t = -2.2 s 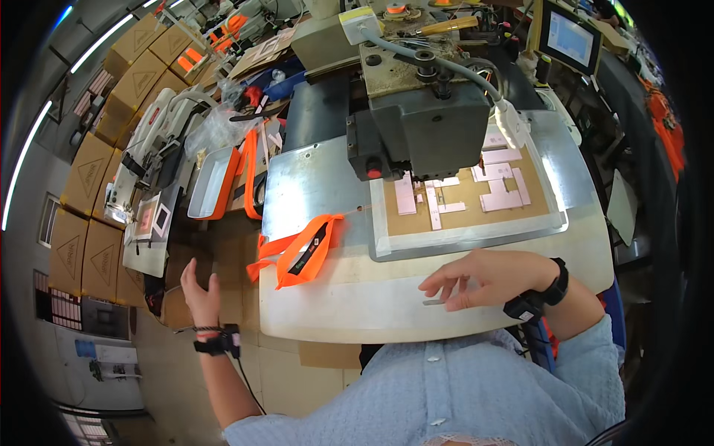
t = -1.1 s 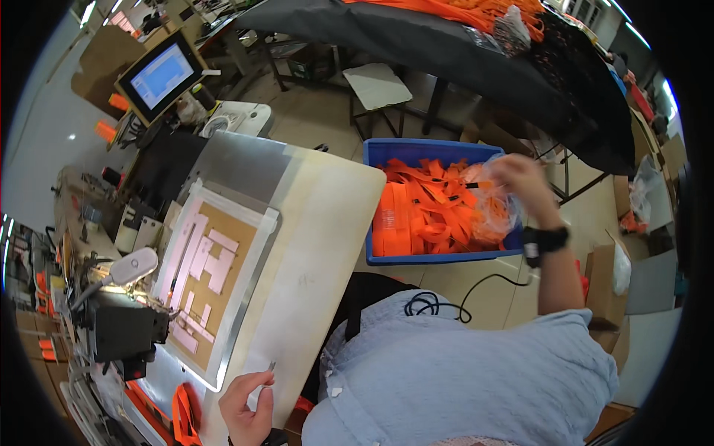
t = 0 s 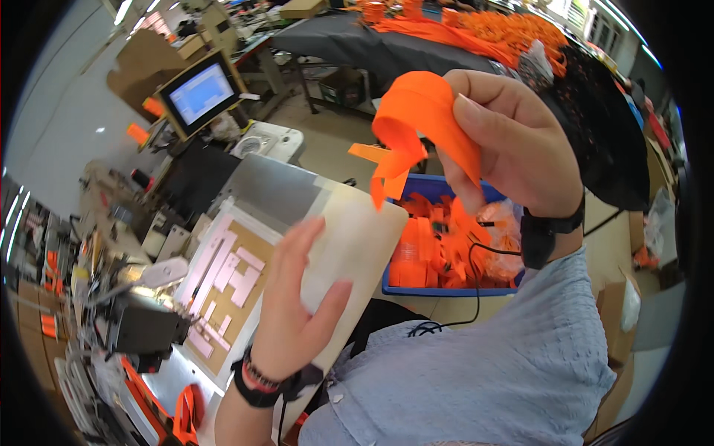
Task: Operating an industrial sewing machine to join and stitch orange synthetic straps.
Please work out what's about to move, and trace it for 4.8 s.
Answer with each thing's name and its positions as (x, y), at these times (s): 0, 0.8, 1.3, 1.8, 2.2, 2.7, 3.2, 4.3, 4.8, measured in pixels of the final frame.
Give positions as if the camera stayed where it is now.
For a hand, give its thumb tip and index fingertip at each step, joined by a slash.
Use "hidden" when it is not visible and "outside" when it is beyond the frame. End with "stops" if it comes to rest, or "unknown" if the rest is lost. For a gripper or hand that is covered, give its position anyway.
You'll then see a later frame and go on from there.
orange strap with black label: (415, 117) (234, 396) (230, 363) (180, 377) (185, 404) (188, 431) (150, 383) (256, 355) (256, 306)
left hand: (345, 285)/(320, 224) (198, 371)/(203, 331) (191, 343)/(201, 325) (165, 362)/(148, 347) (137, 386)/(100, 345) (128, 411)/(167, 341) (171, 439)/(157, 432) (247, 407)/(246, 390) (262, 316)/(242, 270)
right hand: (458, 90)/(420, 117) (248, 403)/(202, 389) (197, 341)/(209, 329) (156, 360)/(158, 336) (152, 376)/(137, 367) (114, 422)/(97, 390) (115, 326)/(116, 350) (285, 258)/(281, 252) (279, 279)/(257, 295)

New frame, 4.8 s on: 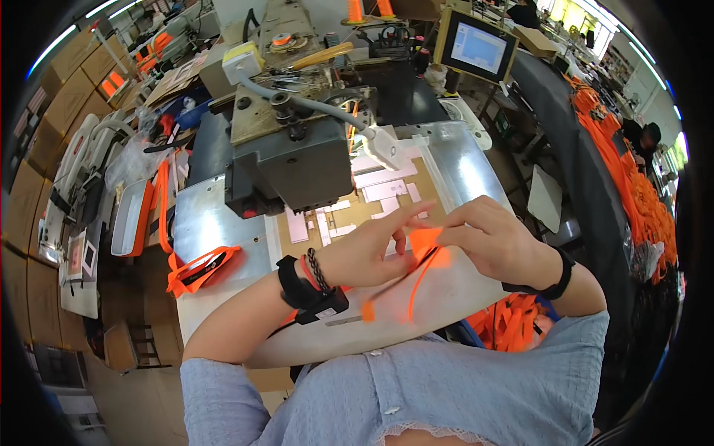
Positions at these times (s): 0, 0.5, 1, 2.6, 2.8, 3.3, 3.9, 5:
orange strap with black label: (422, 248) (383, 247) (368, 252) (364, 251) (358, 255) (367, 253) (400, 225) (399, 199)
left hand: (413, 257)/(434, 210) (358, 252)/(371, 255) (344, 228)/(346, 245) (335, 253)/(336, 226) (315, 235)/(332, 215) (319, 241)/(337, 227) (320, 243)/(334, 229) (312, 239)/(337, 226)
right hand: (463, 246)/(445, 243) (449, 226)/(440, 220) (369, 226)/(366, 213) (349, 215)/(359, 215) (354, 217)/(357, 202) (393, 239)/(393, 234) (327, 278)/(320, 272) (390, 258)/(375, 250)

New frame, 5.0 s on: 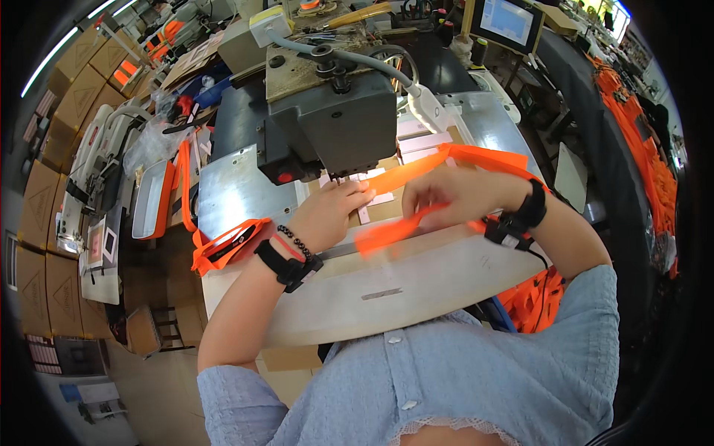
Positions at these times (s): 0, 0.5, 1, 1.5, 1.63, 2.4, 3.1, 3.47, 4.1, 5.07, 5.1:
orange strap with black label: (435, 167) (395, 181) (388, 186) (385, 188) (383, 189) (378, 191) (414, 179) (458, 154) (452, 163) (447, 158) (447, 158)
left hand: (344, 210)/(370, 196) (346, 214)/(367, 201) (343, 217)/(367, 200) (342, 223)/(367, 199) (341, 224)/(367, 200) (333, 224)/(363, 205) (344, 223)/(367, 197) (349, 224)/(367, 197) (348, 222)/(364, 197) (358, 222)/(378, 196) (358, 222)/(378, 196)
right hand: (427, 227)/(412, 219) (409, 177)/(400, 164) (398, 174)/(394, 166) (390, 182)/(398, 181) (384, 188)/(397, 185) (382, 194)/(393, 181) (424, 191)/(437, 183) (502, 143)/(475, 121) (483, 83)/(484, 76) (516, 139)/(515, 129) (507, 138)/(507, 126)

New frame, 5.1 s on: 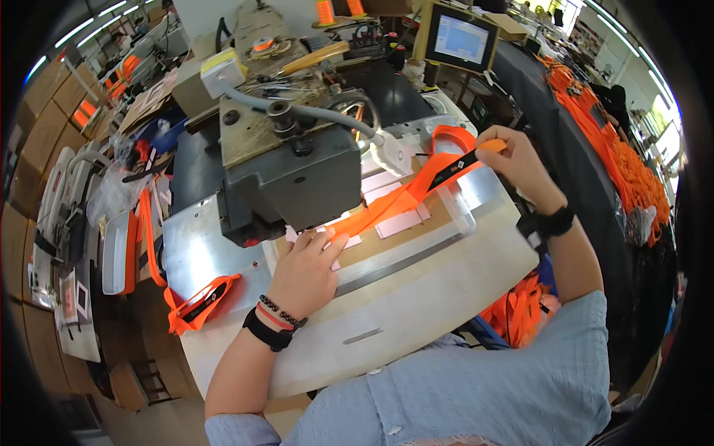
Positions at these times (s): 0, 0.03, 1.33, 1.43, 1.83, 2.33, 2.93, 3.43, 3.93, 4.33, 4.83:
orange strap with black label: (411, 192) (411, 192) (433, 169) (431, 168) (433, 169) (435, 174) (432, 177) (433, 175) (432, 176) (435, 178) (420, 179)
left hand: (328, 267)/(345, 238) (328, 266)/(345, 238) (323, 269)/(345, 239) (324, 269)/(345, 239) (319, 276)/(337, 245) (323, 279)/(334, 244) (321, 280)/(332, 246) (313, 278)/(329, 251) (311, 269)/(329, 237) stops
right hand: (478, 161)/(476, 151) (469, 162)/(468, 150) (344, 231)/(355, 216) (344, 231)/(353, 215) (343, 231)/(354, 216) (341, 230)/(352, 217) (344, 235)/(361, 229) (347, 233)/(357, 225) (341, 237)/(352, 219) (381, 227)/(378, 218) (386, 231)/(386, 228)

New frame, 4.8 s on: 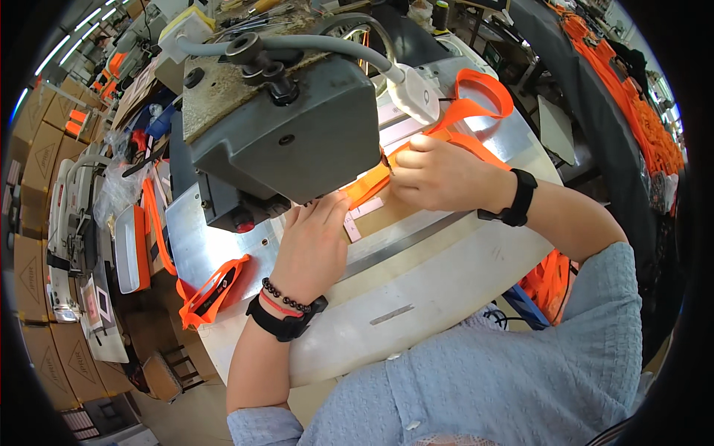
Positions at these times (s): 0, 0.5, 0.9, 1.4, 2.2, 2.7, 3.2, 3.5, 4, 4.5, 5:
orange strap with black label: (446, 128) (451, 111) (447, 121) (448, 134) (455, 140) (449, 140) (446, 136) (440, 144) (438, 148) (455, 123) (398, 169)
left hand: (328, 237)/(346, 202) (329, 238)/(348, 202) (329, 237)/(348, 202) (331, 236)/(349, 203) (339, 237)/(359, 207) (337, 238)/(354, 207) (340, 238)/(357, 207) stops
right hand: (411, 190)/(411, 187) (411, 173)/(415, 171) (403, 181)/(401, 176) (401, 193)/(407, 191) (540, 161)/(540, 164) (513, 165)/(520, 156) (516, 126)/(518, 119) (491, 141)/(485, 127) (495, 173)/(479, 170) (407, 187)/(397, 172) (421, 177)/(380, 186)

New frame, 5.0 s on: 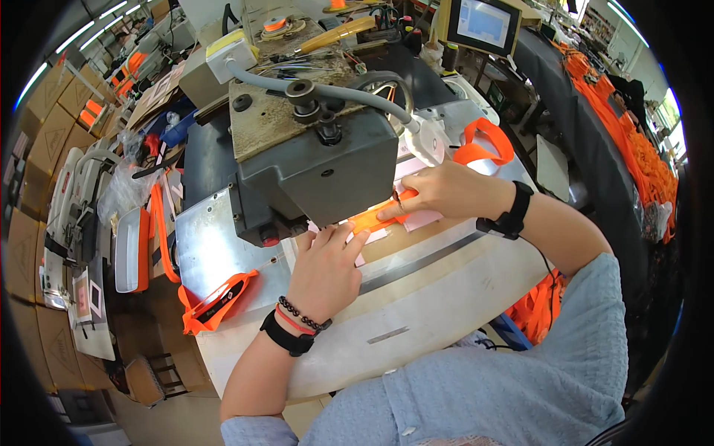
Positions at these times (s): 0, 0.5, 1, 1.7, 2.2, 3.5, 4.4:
orange strap with black label: (402, 203) (398, 207) (396, 211) (442, 178) (444, 174) (424, 178) (434, 169)
left hand: (346, 266)/(363, 234) (353, 263)/(368, 225) (358, 265)/(364, 229) (358, 267)/(366, 230) (348, 276)/(362, 237) (332, 258)/(356, 229) (328, 257)/(354, 228)
right hand: (422, 211)/(384, 218) (420, 218)/(383, 217) (409, 204)/(404, 198) (366, 216)/(380, 215) (365, 223)/(374, 208) (416, 235)/(413, 229) (392, 221)/(390, 217)

